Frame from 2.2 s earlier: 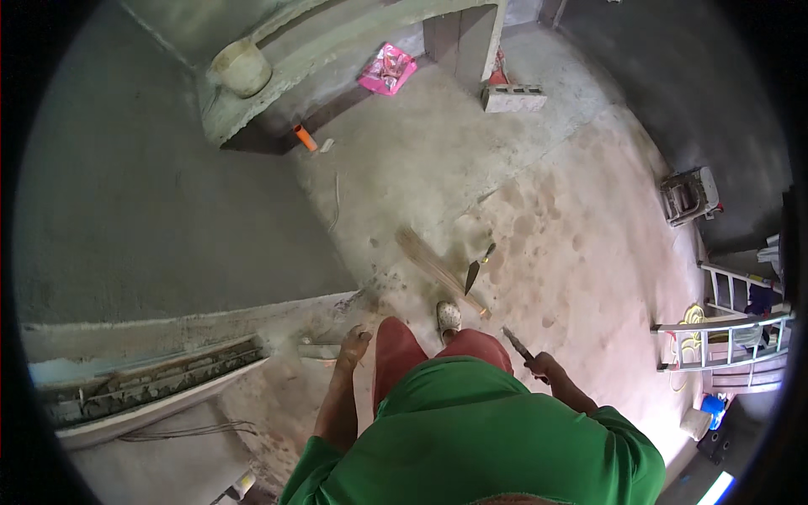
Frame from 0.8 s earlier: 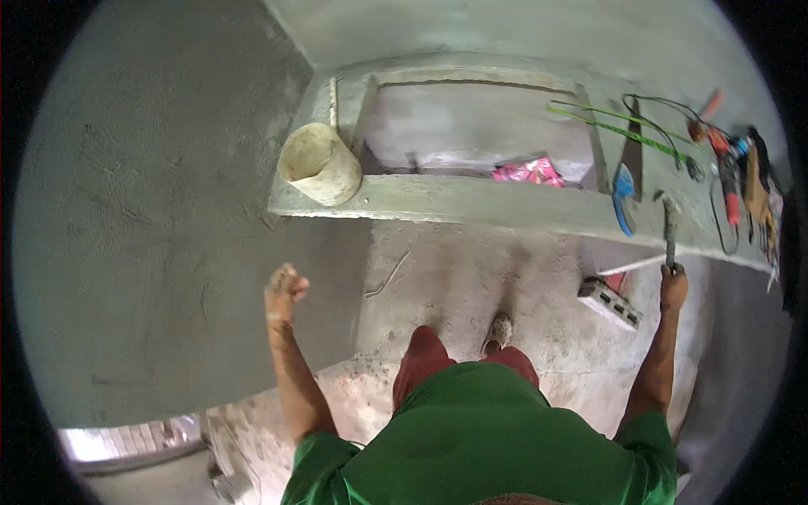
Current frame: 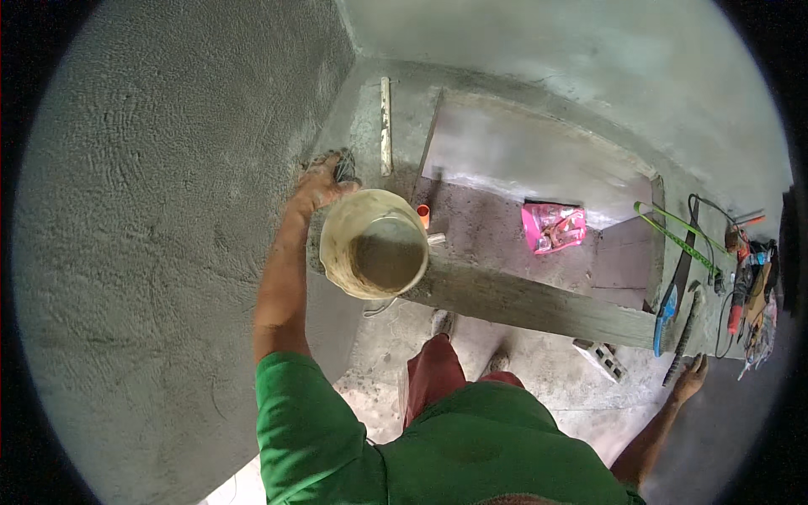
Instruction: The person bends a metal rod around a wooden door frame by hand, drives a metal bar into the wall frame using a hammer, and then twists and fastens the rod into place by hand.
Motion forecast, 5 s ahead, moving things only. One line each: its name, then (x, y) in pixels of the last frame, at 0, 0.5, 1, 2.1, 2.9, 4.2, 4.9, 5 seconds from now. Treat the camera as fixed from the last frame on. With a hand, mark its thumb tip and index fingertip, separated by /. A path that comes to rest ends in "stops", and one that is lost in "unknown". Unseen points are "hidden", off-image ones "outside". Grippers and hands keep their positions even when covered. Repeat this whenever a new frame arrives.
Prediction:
bundle of thin tie wire: (343, 165) (262, 174) (343, 404) hidden hidden hidden hidden hidden
left hand: (351, 185)/(339, 158) (256, 184)/(258, 160) (336, 403)/(332, 377) (371, 375)/(376, 366) (335, 484)/(339, 476) (243, 471)/(246, 466) (216, 458)/(217, 458) (209, 449)/(210, 450)
right hand: (697, 360)/(704, 355) (700, 207)/(695, 190) (339, 380)/(335, 364) (406, 384)/(413, 389) (348, 478)/(348, 473) (254, 464)/(263, 465) (367, 503)/(373, 501) outside

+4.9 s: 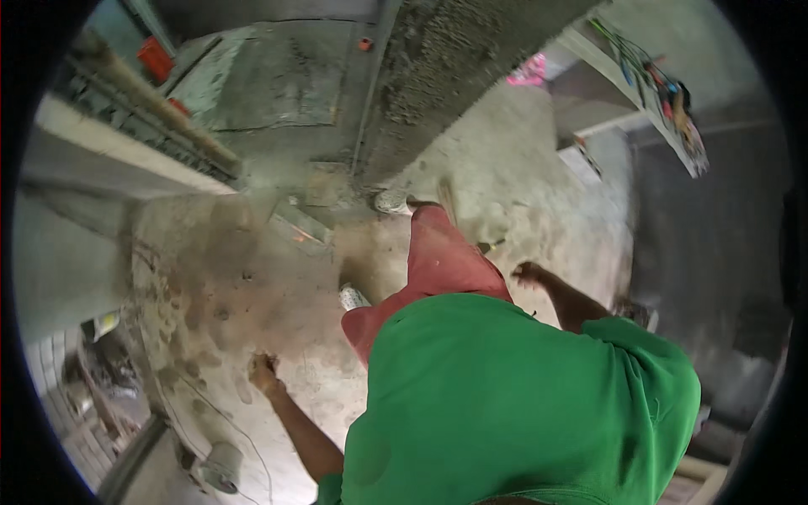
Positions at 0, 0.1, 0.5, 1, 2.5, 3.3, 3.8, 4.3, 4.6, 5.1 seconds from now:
left hand: (261, 353)/(263, 355) (244, 346)/(244, 348) (294, 308)/(291, 308) (381, 324)/(380, 327) (478, 329)/(478, 334) (476, 416)/(476, 415) (432, 415)/(433, 412) (332, 369)/(329, 379) (333, 314)/(328, 321) (436, 227)/(426, 223)
right hand: (513, 276)/(513, 277) (513, 317)/(516, 318) (525, 315)/(524, 320) (513, 359)/(514, 370) (574, 219)/(573, 222) (568, 280)/(568, 279) (524, 274)/(529, 275) (506, 252)/(503, 250) (522, 341)/(519, 346) (527, 277)/(527, 278)

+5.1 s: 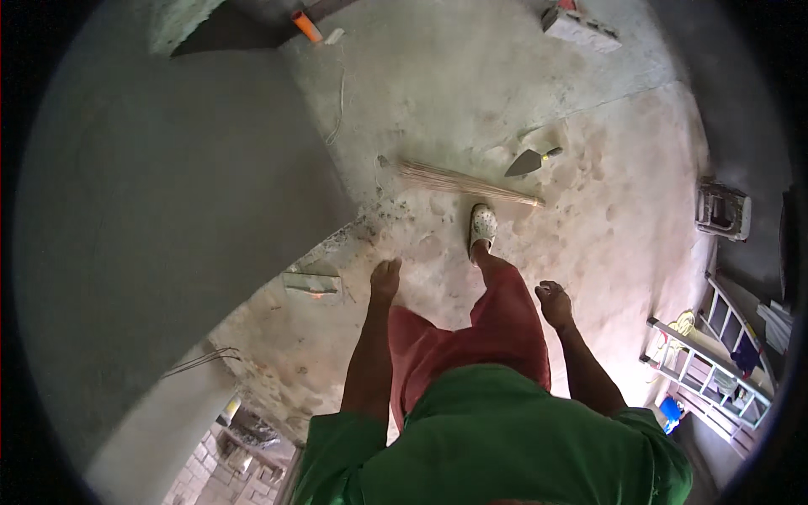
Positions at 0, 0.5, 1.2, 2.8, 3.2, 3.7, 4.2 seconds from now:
hooked rebar rod with loop handle: (340, 109) (347, 102) hidden (268, 387) (191, 370) (156, 350) (144, 348)
short piece of tie wire: hidden hidden hidden (226, 428) (124, 427) (86, 399) (80, 406)
left hand: (402, 268)/(393, 265) (348, 136)/(344, 138) (384, 166)/(379, 171) (242, 435)/(235, 425) (129, 431)/(126, 423) (86, 395)/(85, 392) (78, 399)/(78, 398)
right hand: (539, 289)/(544, 284) (510, 261)/(525, 245) (510, 243)/(521, 229) (298, 384)/(310, 379) (211, 370)/(219, 368) (175, 363)/(184, 363) (165, 352)/(173, 353)

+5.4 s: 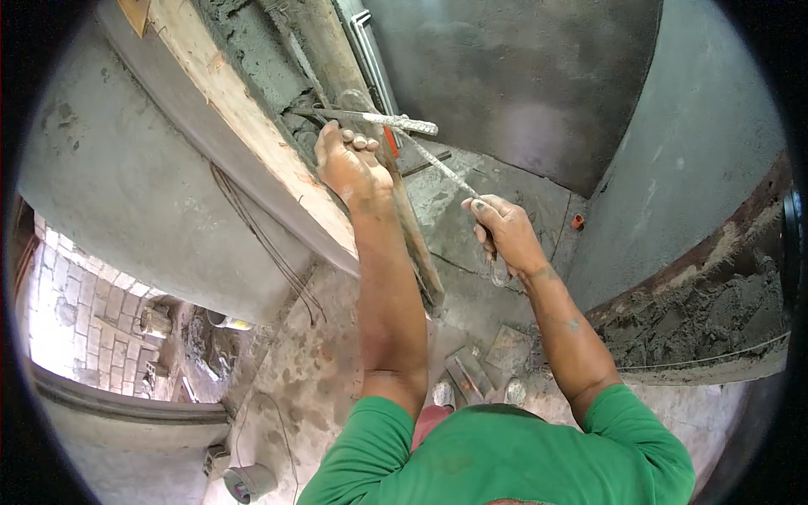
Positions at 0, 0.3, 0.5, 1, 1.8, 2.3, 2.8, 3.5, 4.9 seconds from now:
hooked rebar rod with loop handle: (442, 168) (439, 176) (439, 179) (439, 190) (436, 188) (428, 200) (427, 220) (433, 235) (387, 234)
left hand: (330, 127)/(337, 125) (324, 133)/(334, 131) (322, 134)/(335, 132) (306, 142)/(336, 127) (334, 125)/(349, 119) (311, 138)/(344, 118) (336, 119)/(346, 120) (351, 117)/(354, 120) (347, 135)/(361, 126)
right hand: (480, 203)/(469, 210) (473, 209)/(463, 219) (472, 208)/(462, 220) (476, 226)/(469, 241) (471, 223)/(466, 236) (460, 234)/(453, 242) (450, 252)/(440, 267) (434, 283)/(443, 282) (387, 306)/(403, 310)

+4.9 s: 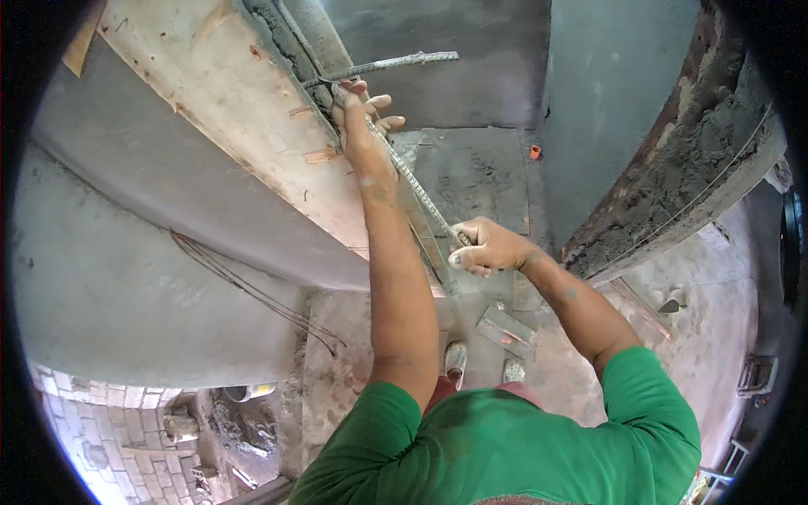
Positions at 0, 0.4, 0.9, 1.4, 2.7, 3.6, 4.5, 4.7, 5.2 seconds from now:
hooked rebar rod with loop handle: (418, 189) (429, 183) (417, 198) (427, 186) (443, 190) (488, 120) (437, 181) (445, 161) (467, 162)
left hand: (354, 95)/(360, 88) (341, 105)/(355, 92) (349, 100)/(362, 98) (352, 98)/(346, 92) (332, 117)/(354, 81) (340, 80)/(361, 57) (341, 82)/(358, 57) (325, 102)/(363, 62) (326, 109)/(363, 76)
right hand: (451, 259)/(464, 258) (465, 238)/(478, 222) (434, 272)/(449, 272) (458, 243)/(458, 250) (475, 248)/(480, 266) (586, 183)/(579, 159) (488, 245)/(500, 249) (506, 217)/(515, 214) (537, 205)/(547, 203)

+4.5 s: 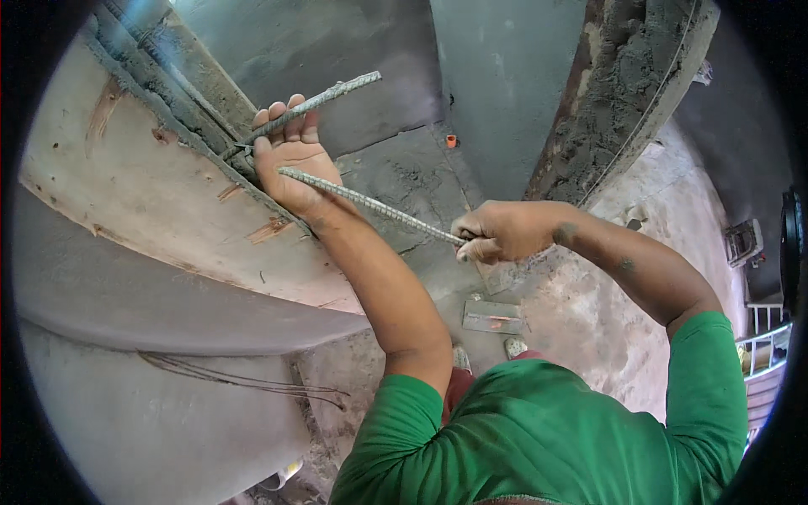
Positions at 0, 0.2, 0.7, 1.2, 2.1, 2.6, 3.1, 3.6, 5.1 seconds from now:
hooked rebar rod with loop handle: (391, 213) (393, 190) (415, 184) (461, 193) (405, 148) (405, 197) (360, 199) (451, 143) (555, 288)
left hand: (259, 144)/(269, 109) (251, 172)/(275, 114) (253, 179)/(278, 129) (319, 187)/(338, 151) (305, 142)/(311, 125) (306, 151)/(308, 156) (321, 192)/(299, 187) (291, 110)/(288, 77) (256, 127)/(256, 125)
right hand: (467, 258)/(478, 256) (474, 225)/(480, 217) (498, 200)/(505, 194) (557, 254)/(552, 238) (495, 169)/(476, 144) (442, 208)/(447, 228) (430, 230)/(426, 237) (490, 207)/(486, 222) (582, 311)/(586, 321)

